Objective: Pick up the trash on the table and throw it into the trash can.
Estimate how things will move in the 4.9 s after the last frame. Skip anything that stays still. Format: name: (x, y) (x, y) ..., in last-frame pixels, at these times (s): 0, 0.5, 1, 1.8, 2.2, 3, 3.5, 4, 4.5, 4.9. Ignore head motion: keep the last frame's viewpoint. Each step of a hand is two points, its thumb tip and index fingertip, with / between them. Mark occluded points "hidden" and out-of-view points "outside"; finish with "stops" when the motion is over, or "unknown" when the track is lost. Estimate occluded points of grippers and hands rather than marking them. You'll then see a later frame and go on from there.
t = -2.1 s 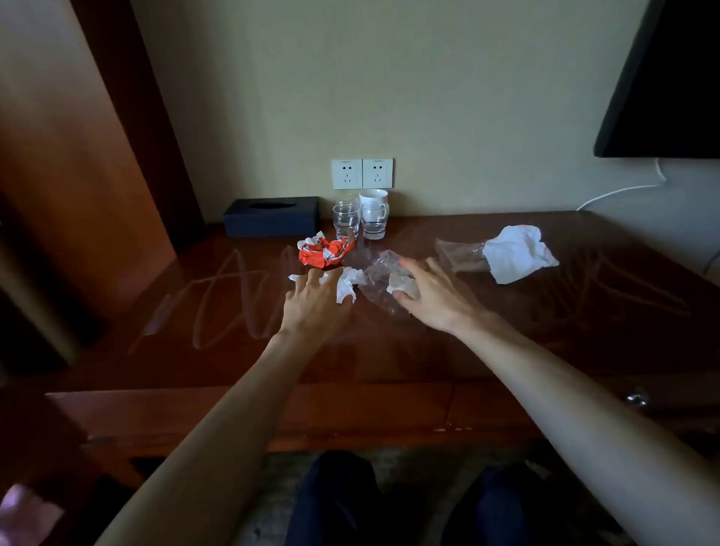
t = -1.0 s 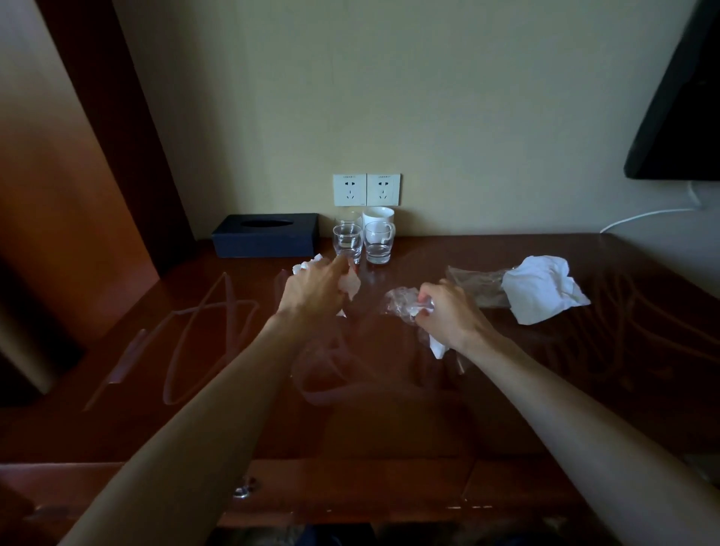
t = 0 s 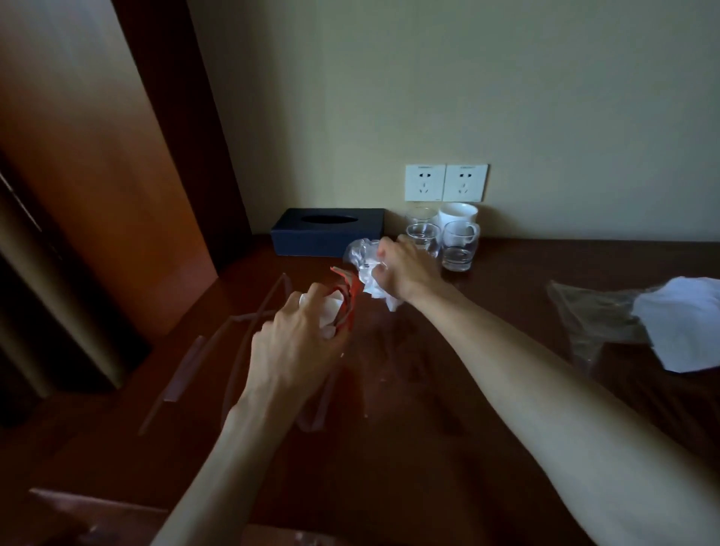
crumpled red wrapper with white tissue: (338, 304) (329, 310) (459, 414) outside outside hidden hidden hidden hidden hidden
crumpled clear plastic with tissue: (369, 268) (365, 276) (503, 375) outside outside hidden hidden hidden hidden hidden
large white tissue: (682, 322) (682, 322) (682, 322) (682, 322) (682, 322) (682, 322) (682, 322) (655, 314) (714, 279) outside
clear plastic bag: (594, 317) (594, 317) (594, 317) (594, 317) (594, 317) (594, 317) (594, 317) (594, 317) (659, 323) (698, 367)
left hand: (354, 316)/(332, 297) (346, 318)/(326, 301) (504, 437)/(445, 418) outside outside outside outside (625, 325)/(602, 309) (691, 334)/(648, 279) outside/(687, 310)
right hand: (379, 266)/(384, 255) (374, 284)/(371, 269) (508, 397)/(503, 363) outside outside outside outside (679, 328)/(679, 295) outside outside

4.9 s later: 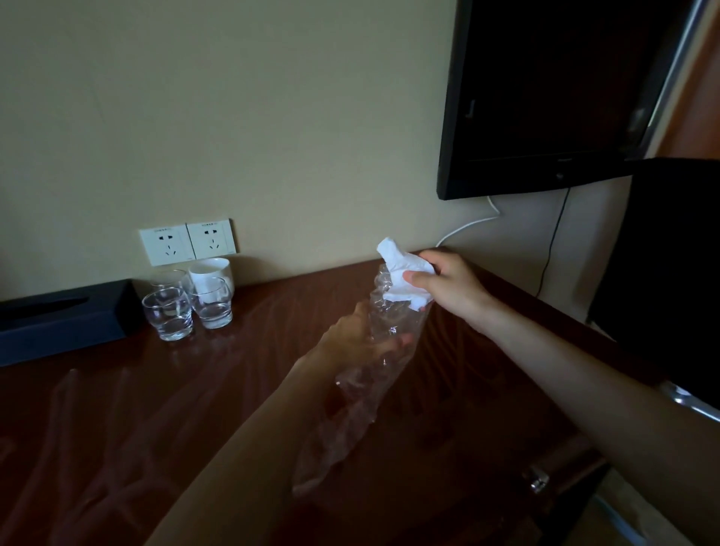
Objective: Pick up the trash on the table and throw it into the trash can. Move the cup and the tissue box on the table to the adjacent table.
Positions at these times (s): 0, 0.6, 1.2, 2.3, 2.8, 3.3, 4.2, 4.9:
large white tissue: (404, 274) (526, 292) outside hidden hidden hidden hidden hidden
clear plastic bag: (371, 360) (439, 376) outside outside outside hidden hidden hidden
left hand: (413, 338)/(372, 314) (409, 352)/(379, 344) outside outside outside outside (174, 316)/(144, 287) (190, 305)/(151, 300)
right hand: (409, 276)/(409, 277) (569, 303)/(570, 318) outside outside outside outside/(566, 521) (192, 312)/(206, 274) (186, 312)/(209, 280)

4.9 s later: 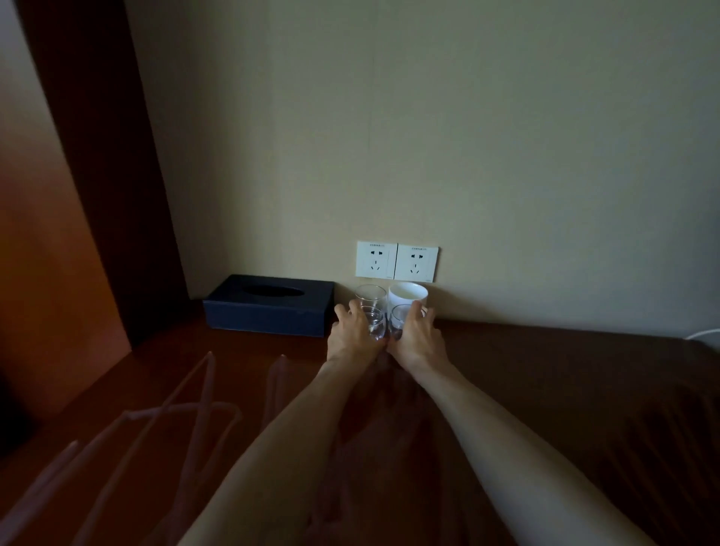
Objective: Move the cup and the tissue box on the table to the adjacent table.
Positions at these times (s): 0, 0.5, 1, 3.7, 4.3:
clear drinking glass: (372, 322) (345, 338) outside outside outside
clear drinking glass: (402, 321) (405, 350) outside outside outside
left hand: (393, 331)/(358, 313) (365, 348)/(339, 300) outside outside (64, 410)/(67, 360)
right hand: (386, 335)/(412, 308) (389, 375)/(412, 321) outside/(156, 490) outside (134, 413)/(164, 338)

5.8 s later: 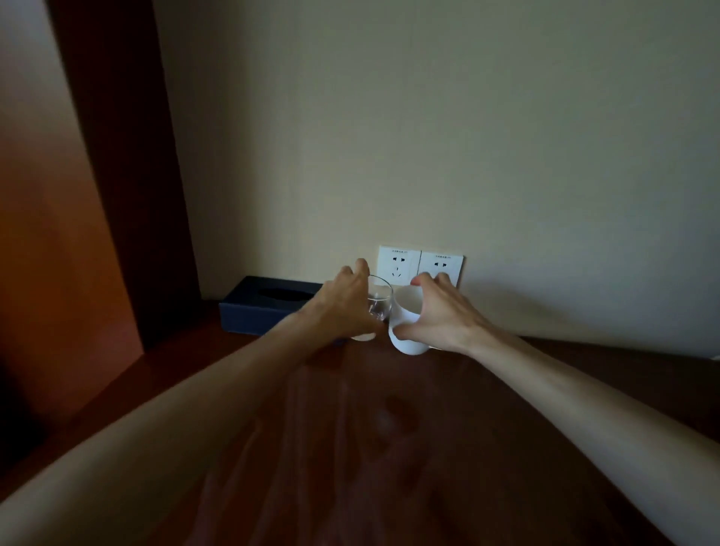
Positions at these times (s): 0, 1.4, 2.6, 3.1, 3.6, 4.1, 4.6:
clear drinking glass: (372, 306) outside outside outside outside stops
white mug: (409, 321) outside hidden hidden outside stops
left hand: (383, 321)/(364, 280) outside outside outside outside (170, 393)/(174, 349) (281, 331)/(276, 292)
right hand: (394, 334)/(412, 285) outside unknown

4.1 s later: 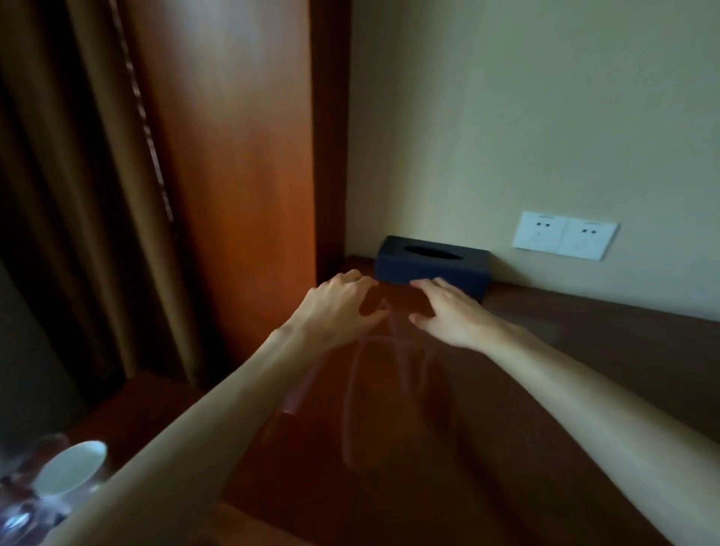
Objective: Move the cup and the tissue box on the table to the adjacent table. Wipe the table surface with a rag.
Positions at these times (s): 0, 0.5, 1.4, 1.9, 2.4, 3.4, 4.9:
dark blue tissue box: (433, 265) (432, 260) (281, 279) (88, 384) (125, 399) (138, 415) (124, 427)
left hand: (391, 308)/(382, 278) (430, 283)/(423, 249) (272, 305)/(266, 259) (67, 413)/(78, 355) (112, 424)/(125, 382) (121, 420)/(107, 386) outside
right hand: (409, 314)/(412, 277) (435, 271)/(444, 253) (273, 293)/(293, 268) (71, 401)/(110, 366) (118, 417)/(146, 390) (141, 458)/(174, 425) unknown

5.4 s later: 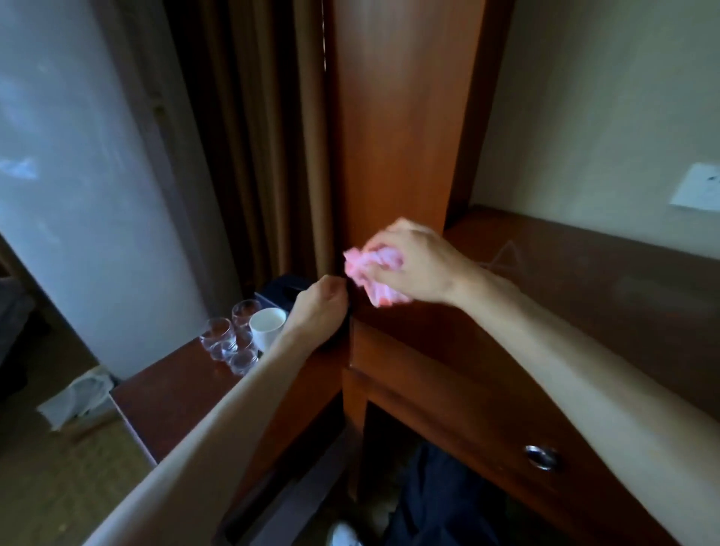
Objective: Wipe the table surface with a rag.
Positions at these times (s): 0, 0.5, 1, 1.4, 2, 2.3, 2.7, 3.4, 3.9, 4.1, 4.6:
pink rag: (377, 274) (411, 313) (418, 318) (419, 342) (404, 291) (404, 295) (433, 305) (442, 268) (487, 355) (486, 342) (441, 249)
left hand: (339, 289)/(345, 293) (369, 286)/(378, 311) (365, 285)/(375, 313) (372, 281)/(375, 299) (368, 269)/(365, 282) (364, 275)/(372, 291) (397, 278)/(389, 279) (421, 277)/(405, 265) (423, 281)/(404, 268) (423, 280)/(403, 268) (422, 275)/(405, 263)
right hand: (359, 263)/(362, 252) (403, 307)/(395, 293) (414, 323)/(406, 313) (398, 331)/(406, 325) (382, 284)/(388, 286) (386, 284)/(391, 285) (417, 294)/(418, 289) (431, 255)/(436, 248) (477, 347)/(472, 332) (475, 332)/(473, 318) (432, 240)/(437, 239)

